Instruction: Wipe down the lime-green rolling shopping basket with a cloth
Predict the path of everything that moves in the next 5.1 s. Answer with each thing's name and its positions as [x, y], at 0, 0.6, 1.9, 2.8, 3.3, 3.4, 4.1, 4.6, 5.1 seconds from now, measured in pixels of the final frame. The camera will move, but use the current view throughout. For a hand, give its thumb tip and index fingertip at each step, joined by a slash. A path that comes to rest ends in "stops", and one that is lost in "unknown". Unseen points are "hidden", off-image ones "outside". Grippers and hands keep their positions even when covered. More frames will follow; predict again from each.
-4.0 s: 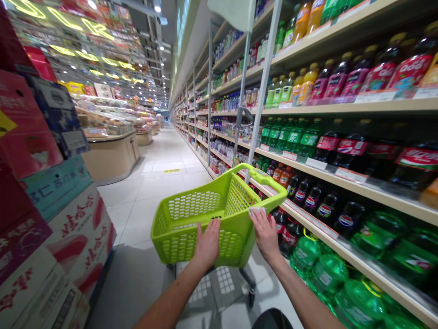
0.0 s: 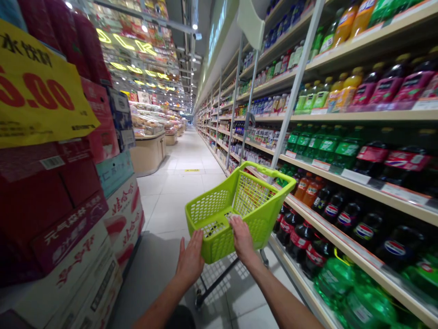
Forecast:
small white cloth: [233, 218] [226, 254] [241, 238] [259, 238] [219, 242] [222, 249] [250, 246] [259, 254] [262, 260]
left hand: [195, 260]/[203, 233] [206, 256]/[216, 238] [204, 253]/[215, 234] [208, 263]/[218, 239] [197, 268]/[208, 240] [192, 270]/[204, 241] [217, 261]/[228, 240] [225, 261]/[235, 243] [225, 264]/[235, 244]
right hand: [234, 233]/[226, 221] [227, 273]/[220, 267] [242, 256]/[231, 242] [257, 254]/[250, 237] [222, 256]/[214, 247] [219, 266]/[212, 258] [251, 267]/[242, 254] [264, 273]/[254, 255] [267, 276]/[260, 256]

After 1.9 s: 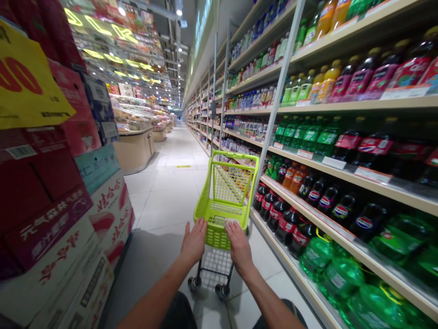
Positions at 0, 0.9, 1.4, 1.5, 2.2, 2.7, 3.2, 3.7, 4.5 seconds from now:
small white cloth: [231, 224] [249, 223] [211, 230] [213, 236] [240, 231] [249, 238] [252, 243] [228, 224] [234, 226]
left hand: [196, 240]/[207, 222] [200, 249]/[210, 227] [190, 255]/[200, 229] [184, 257]/[196, 230] [209, 247]/[219, 227] [217, 246]/[226, 230] [216, 249]/[226, 230] [211, 248]/[219, 228] [211, 247]/[220, 230]
right hand: [232, 240]/[222, 228] [247, 238]/[240, 223] [214, 242]/[206, 234] [211, 251]/[205, 245] [242, 250]/[233, 239] [253, 255]/[244, 239] [256, 257]/[249, 239] [237, 239]/[227, 226] [241, 241]/[230, 229]

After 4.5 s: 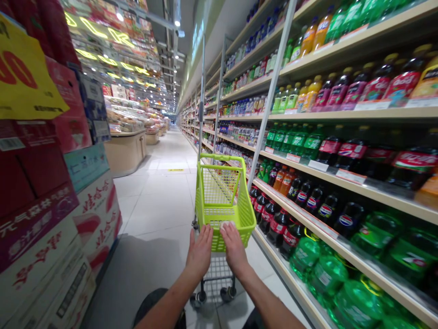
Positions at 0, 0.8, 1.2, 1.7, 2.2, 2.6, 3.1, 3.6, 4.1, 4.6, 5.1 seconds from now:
small white cloth: [227, 225] [228, 231] [225, 228] [237, 224] [253, 221] [255, 223] [243, 227] [252, 222] [255, 223] [245, 226] [242, 227]
left hand: [204, 247]/[213, 230] [210, 251]/[218, 235] [206, 252]/[215, 236] [194, 255]/[207, 240] [206, 248]/[216, 233] [210, 250]/[220, 232] [208, 251]/[220, 232] [208, 252]/[220, 232] [208, 251]/[218, 231] [210, 251]/[219, 231] [208, 247]/[217, 228]
right hand: [233, 240]/[223, 228] [237, 247]/[226, 234] [233, 245]/[221, 232] [237, 239]/[227, 226] [252, 236]/[244, 222] [256, 239]/[246, 225] [250, 243]/[238, 230] [256, 238]/[246, 225] [256, 240]/[246, 225] [249, 244]/[238, 228] [249, 243]/[239, 228]

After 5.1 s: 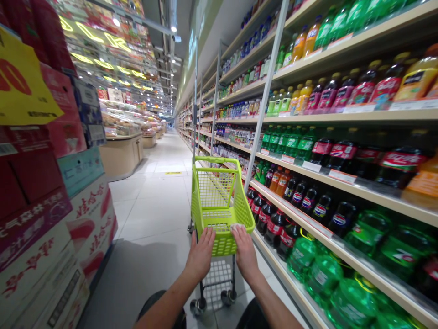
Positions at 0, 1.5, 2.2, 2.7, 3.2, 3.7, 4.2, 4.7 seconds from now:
lime-green rolling shopping basket: [220, 206] [201, 207] [195, 210] [195, 212] [194, 213] [199, 214] [204, 217] [202, 220]
small white cloth: [237, 228] [237, 264] [243, 239] [244, 225] [228, 223] [239, 217] [239, 215] [220, 212]
left hand: [204, 249]/[213, 230] [212, 245]/[222, 223] [215, 246]/[225, 225] [202, 240]/[210, 218] [208, 238]/[214, 220] [203, 233]/[210, 216] [191, 230]/[198, 211] [172, 228]/[181, 209]
right hand: [245, 244]/[235, 229] [242, 279]/[228, 263] [246, 261]/[237, 247] [245, 238]/[237, 221] [236, 241]/[226, 225] [246, 235]/[237, 219] [237, 229]/[229, 213] [220, 226]/[213, 210]

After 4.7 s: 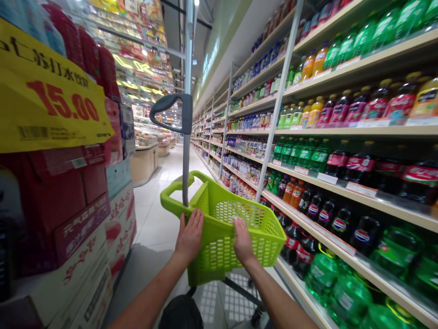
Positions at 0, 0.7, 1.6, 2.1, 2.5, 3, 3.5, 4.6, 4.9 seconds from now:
lime-green rolling shopping basket: [222, 227] [226, 229] [226, 225] [225, 223] [225, 222] [226, 225] [228, 225] [224, 220] [228, 218]
small white cloth: [237, 220] [212, 209] [250, 220] [251, 223] [270, 227] [230, 220] [187, 192] [190, 156] [194, 215]
left hand: [196, 233]/[203, 215] [182, 224]/[186, 203] [212, 230]/[218, 216] [223, 236]/[230, 222] [227, 240]/[234, 226] [208, 236]/[213, 218] [173, 219]/[183, 198] stops
right hand: [238, 234]/[231, 219] [214, 223]/[205, 210] [249, 233]/[240, 219] [259, 238]/[249, 224] [273, 241]/[266, 225] [235, 237]/[226, 222] [190, 204]/[181, 197] [195, 175]/[185, 168] [193, 232]/[186, 226]

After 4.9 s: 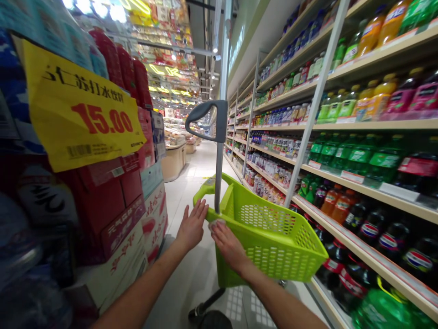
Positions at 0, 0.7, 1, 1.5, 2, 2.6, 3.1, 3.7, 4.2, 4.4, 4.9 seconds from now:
lime-green rolling shopping basket: [255, 233] [256, 233] [255, 229] [253, 228] [253, 227] [264, 234] [265, 235] [262, 232] [266, 235] [262, 231] [250, 225]
small white cloth: [217, 225] [230, 227] [235, 245] [244, 240] [256, 233] [263, 257] [283, 263] [288, 249] [290, 259] [297, 253] [305, 252]
left hand: [197, 227]/[208, 206] [212, 243]/[220, 223] [218, 247]/[224, 227] [226, 250]/[233, 231] [237, 252]/[246, 236] [254, 260]/[258, 241] [266, 265]/[271, 248] [275, 267]/[279, 250] [275, 269]/[279, 252] [280, 269]/[284, 253] [293, 269]/[300, 255]
right hand: [216, 243]/[209, 236] [230, 245]/[223, 234] [233, 254]/[226, 245] [246, 256]/[237, 245] [259, 256]/[249, 241] [270, 272]/[258, 256] [286, 280]/[275, 260] [293, 277]/[285, 257] [298, 280]/[289, 262] [303, 278]/[295, 259] [310, 278]/[300, 259]

